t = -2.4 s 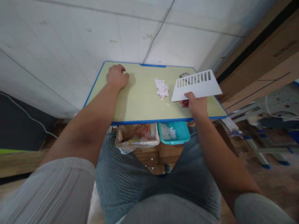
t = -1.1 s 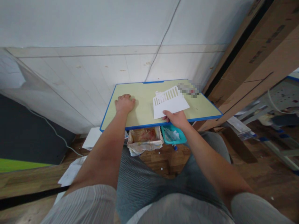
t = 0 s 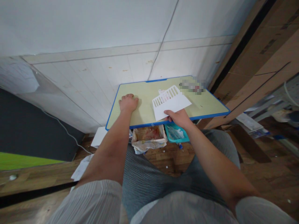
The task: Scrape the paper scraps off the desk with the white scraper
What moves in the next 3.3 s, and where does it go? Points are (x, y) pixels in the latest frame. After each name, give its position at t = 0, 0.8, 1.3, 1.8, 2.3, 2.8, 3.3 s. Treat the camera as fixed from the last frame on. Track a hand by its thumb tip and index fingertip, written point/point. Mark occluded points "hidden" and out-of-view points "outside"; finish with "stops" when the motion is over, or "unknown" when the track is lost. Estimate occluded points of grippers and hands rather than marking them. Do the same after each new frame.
white slotted scraper: (170, 103) (153, 102) (153, 104) (154, 104) (189, 88) (181, 79) (172, 84)
left hand: (136, 98)/(134, 97) (130, 97)/(130, 96) (132, 99)/(132, 98) (133, 99)/(132, 98) (139, 94)/(138, 93) (145, 91)/(145, 89) (144, 91)/(146, 89)
right hand: (164, 112)/(166, 115) (147, 112)/(149, 115) (149, 114)/(151, 116) (150, 114)/(152, 116) (180, 96)/(183, 95) (172, 92)/(177, 98) (164, 96)/(170, 100)

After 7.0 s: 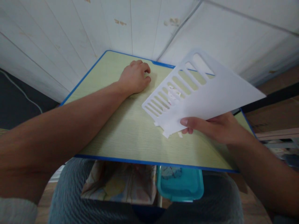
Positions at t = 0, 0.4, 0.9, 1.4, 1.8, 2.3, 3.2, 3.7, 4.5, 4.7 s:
white slotted scraper: (199, 95) (194, 100) (187, 115) (200, 96) (195, 97) (202, 87) (187, 106) (180, 114) (183, 115) (180, 127)
small white paper scrap: (180, 134) (180, 134) (180, 134) (180, 134) (180, 134) (180, 134) (183, 152) (188, 159) (189, 160) (192, 167)
right hand: (174, 122)/(187, 131) (178, 129)/(190, 134) (186, 142)/(193, 143) (189, 126)/(198, 129) (184, 122)/(192, 123) (184, 115)/(190, 120) (184, 131)/(191, 134) (182, 140)/(187, 141) (188, 140)/(196, 140) (187, 149)/(193, 150)

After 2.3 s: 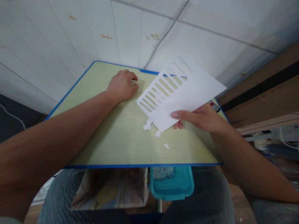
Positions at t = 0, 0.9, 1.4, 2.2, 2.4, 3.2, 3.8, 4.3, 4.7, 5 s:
white slotted scraper: (180, 94) (170, 110) (165, 118) (168, 119) (166, 130) (195, 94) (183, 108) (177, 107) (171, 106) (159, 101)
small white paper scrap: (167, 146) (170, 152) (174, 159) (175, 159) (177, 166) hidden hidden hidden hidden hidden
left hand: (138, 86)/(139, 83) (137, 86)/(137, 82) (136, 87)/(137, 82) (137, 86)/(138, 82) (136, 85)/(137, 82) (136, 86)/(138, 81) (118, 94)/(116, 87) (111, 97)/(108, 91) stops
right hand: (167, 119)/(174, 123) (169, 133)/(176, 136) (168, 142)/(174, 142) (173, 141)/(180, 141) (172, 149)/(178, 150) (172, 109)/(175, 119) (167, 117)/(167, 122) (164, 116)/(164, 121) (154, 116)/(155, 122) (145, 112)/(145, 115)

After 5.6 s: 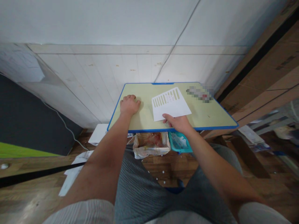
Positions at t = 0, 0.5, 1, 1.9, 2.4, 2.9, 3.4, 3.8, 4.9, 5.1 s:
white slotted scraper: (170, 105) (170, 110) (181, 104) (178, 83) (167, 80) (165, 87) (173, 87) (189, 99) (186, 88) (186, 89)
pile of paper scraps: (170, 98) (170, 98) (170, 98) (170, 98) (165, 104) (165, 106) (167, 105) (165, 100) stops
left hand: (138, 101)/(135, 99) (138, 101)/(136, 99) (138, 101)/(136, 99) (138, 101)/(136, 99) (138, 101)/(135, 99) (137, 101)/(134, 99) (138, 101)/(135, 99) (137, 100)/(134, 98) (149, 93)/(149, 91) (149, 92)/(149, 91)
right hand: (162, 115)/(165, 119) (163, 119)/(167, 125) (174, 110)/(174, 112) (176, 89)/(177, 90) (165, 88)/(167, 87) (163, 92)/(162, 93) (172, 94)/(170, 96) (177, 105)/(179, 110) (176, 104)/(181, 108) (177, 105)/(181, 108)

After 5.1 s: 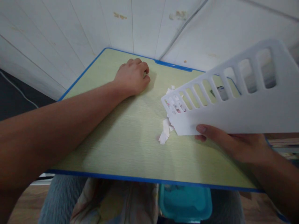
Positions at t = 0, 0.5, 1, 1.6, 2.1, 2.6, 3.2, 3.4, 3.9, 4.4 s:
white slotted scraper: (237, 98) (228, 108) (207, 103) (206, 107) (204, 107) (214, 92) (215, 88) (213, 96) (203, 104) (196, 119)
left hand: (146, 77)/(148, 74) (146, 77)/(149, 75) (147, 76)/(149, 74) (146, 77)/(148, 74) (147, 77)/(148, 74) (150, 79)/(154, 76) unknown
right hand: (196, 126)/(202, 137) (190, 138)/(199, 152) (167, 146)/(178, 169) (167, 145)/(180, 166) (165, 142)/(177, 160) (171, 123)/(179, 141) (172, 122)/(183, 138) (168, 126)/(181, 143) (162, 140)/(177, 155) (163, 155)/(172, 172)

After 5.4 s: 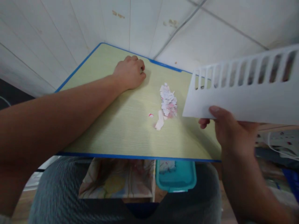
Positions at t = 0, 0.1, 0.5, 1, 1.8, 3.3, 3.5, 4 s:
white slotted scraper: (223, 108) (227, 108) (199, 90) (201, 87) (196, 90) hidden (191, 116) (194, 107)

